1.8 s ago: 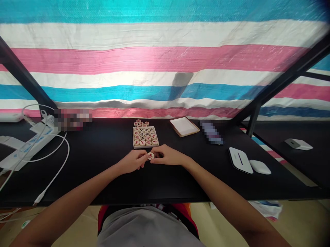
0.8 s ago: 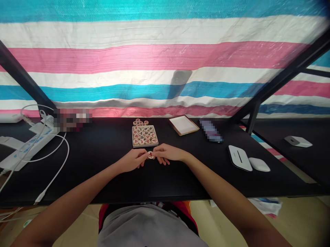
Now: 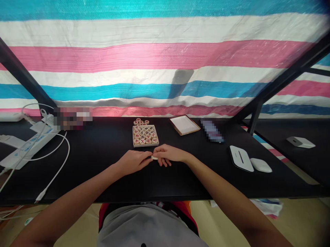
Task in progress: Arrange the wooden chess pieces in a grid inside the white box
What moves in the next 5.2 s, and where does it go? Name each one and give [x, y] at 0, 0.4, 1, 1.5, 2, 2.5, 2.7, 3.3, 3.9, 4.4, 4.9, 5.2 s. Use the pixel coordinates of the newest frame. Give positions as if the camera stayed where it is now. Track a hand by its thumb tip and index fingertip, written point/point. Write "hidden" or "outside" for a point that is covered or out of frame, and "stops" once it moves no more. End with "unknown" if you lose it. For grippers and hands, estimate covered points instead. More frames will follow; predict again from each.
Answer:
round wooden chess piece with red character: [154, 158] [153, 156] [150, 156] [150, 155] [150, 155] [150, 155] [150, 155] [151, 146] [149, 149] [142, 140] stops
left hand: [151, 160]/[152, 158] [151, 158]/[150, 158] [151, 155]/[148, 161] [151, 155]/[147, 160] [150, 155]/[147, 160] [149, 155]/[146, 160] [149, 154]/[146, 159] [144, 150]/[141, 154] [148, 154]/[150, 151] [143, 142]/[144, 140] [142, 141]/[145, 137] [143, 142]/[146, 137]
right hand: [152, 156]/[156, 160] [152, 161]/[155, 157] [152, 159]/[153, 156] [151, 162]/[149, 155] [150, 161]/[150, 155] [152, 160]/[149, 155] [151, 160]/[149, 154] [151, 151]/[150, 145] [149, 153]/[147, 147] [153, 145]/[150, 140] stops

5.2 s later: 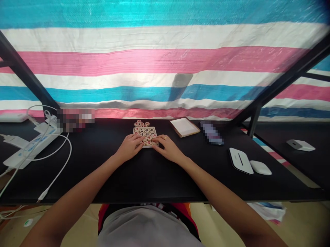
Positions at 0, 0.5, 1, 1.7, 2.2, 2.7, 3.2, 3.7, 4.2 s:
left hand: [143, 143]/[146, 138] [144, 146]/[147, 139] [145, 149]/[147, 141] [116, 126]/[117, 121] [87, 118]/[82, 110] [85, 118]/[82, 111] [86, 117]/[82, 111] [87, 115]/[81, 109] [146, 164]/[149, 165]
right hand: [153, 147]/[151, 141] [153, 146]/[151, 141] [153, 147]/[151, 141] [153, 148]/[150, 140] [153, 147]/[151, 140] [153, 148]/[151, 140] [153, 148]/[151, 140] [154, 147]/[151, 139] [163, 130]/[156, 126]

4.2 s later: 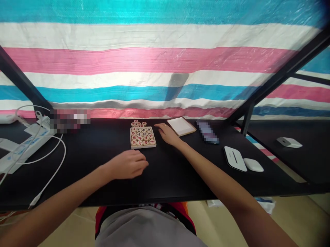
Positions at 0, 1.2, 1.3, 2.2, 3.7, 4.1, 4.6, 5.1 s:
round wooden chess piece with red character: [144, 123] [150, 157] [148, 159] [146, 159] [147, 158] [147, 155] stops
left hand: [143, 165]/[146, 166] [147, 162]/[146, 165] [147, 160]/[144, 166] [147, 158]/[143, 162] [147, 154]/[144, 163] [147, 157]/[144, 160] [146, 153]/[145, 160] [148, 157]/[145, 160]
right hand: [160, 130]/[153, 126] [152, 158]/[153, 155] [148, 162]/[149, 159] [146, 163]/[147, 156] [150, 160]/[147, 157] [148, 157]/[147, 157] [150, 157]/[146, 153] [148, 161]/[145, 153]

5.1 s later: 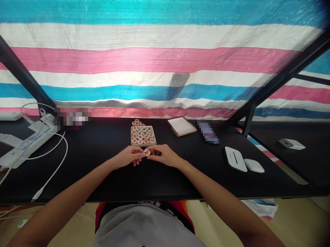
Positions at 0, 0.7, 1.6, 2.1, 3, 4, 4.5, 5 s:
round wooden chess piece with red character: [147, 152] [147, 151] [137, 131] hidden hidden hidden hidden hidden
round wooden chess piece with red character: [134, 123] [134, 123] [134, 123] [134, 123] [134, 123] [133, 122] [131, 123] [121, 132]
left hand: [147, 154]/[144, 158] [147, 155]/[145, 154] [140, 132]/[140, 132] [140, 135]/[143, 132] [141, 139]/[141, 132] [138, 130]/[139, 126] [126, 126]/[131, 123] [125, 133]/[122, 134]
right hand: [147, 158]/[145, 151] [149, 157]/[146, 151] [150, 151]/[148, 133] [152, 146]/[148, 137] unknown

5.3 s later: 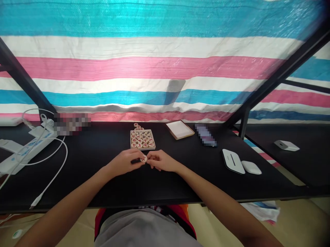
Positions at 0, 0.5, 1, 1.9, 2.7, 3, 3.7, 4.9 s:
round wooden chess piece with red character: [144, 158] [146, 157] [146, 158] [147, 157] [150, 163] [149, 162] [147, 159] [147, 159]

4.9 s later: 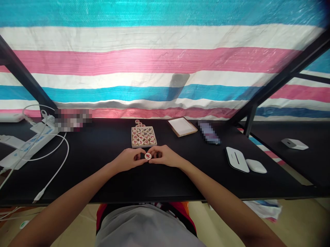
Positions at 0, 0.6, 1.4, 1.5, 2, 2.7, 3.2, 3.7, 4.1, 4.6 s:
round wooden chess piece with red character: [148, 156] [148, 154] [152, 144] [154, 140] [149, 131] stops
left hand: [146, 160]/[146, 156] [145, 159]/[147, 154] [143, 155]/[144, 156] [140, 150]/[141, 151] [132, 143]/[134, 139] [134, 143]/[134, 139] [131, 143]/[134, 137] stops
right hand: [149, 163]/[147, 157] [149, 160]/[147, 155] [153, 150]/[151, 143] [155, 145]/[153, 139] [150, 134]/[149, 130] [153, 134]/[148, 132] [152, 135]/[147, 133] [155, 134]/[149, 134] stops

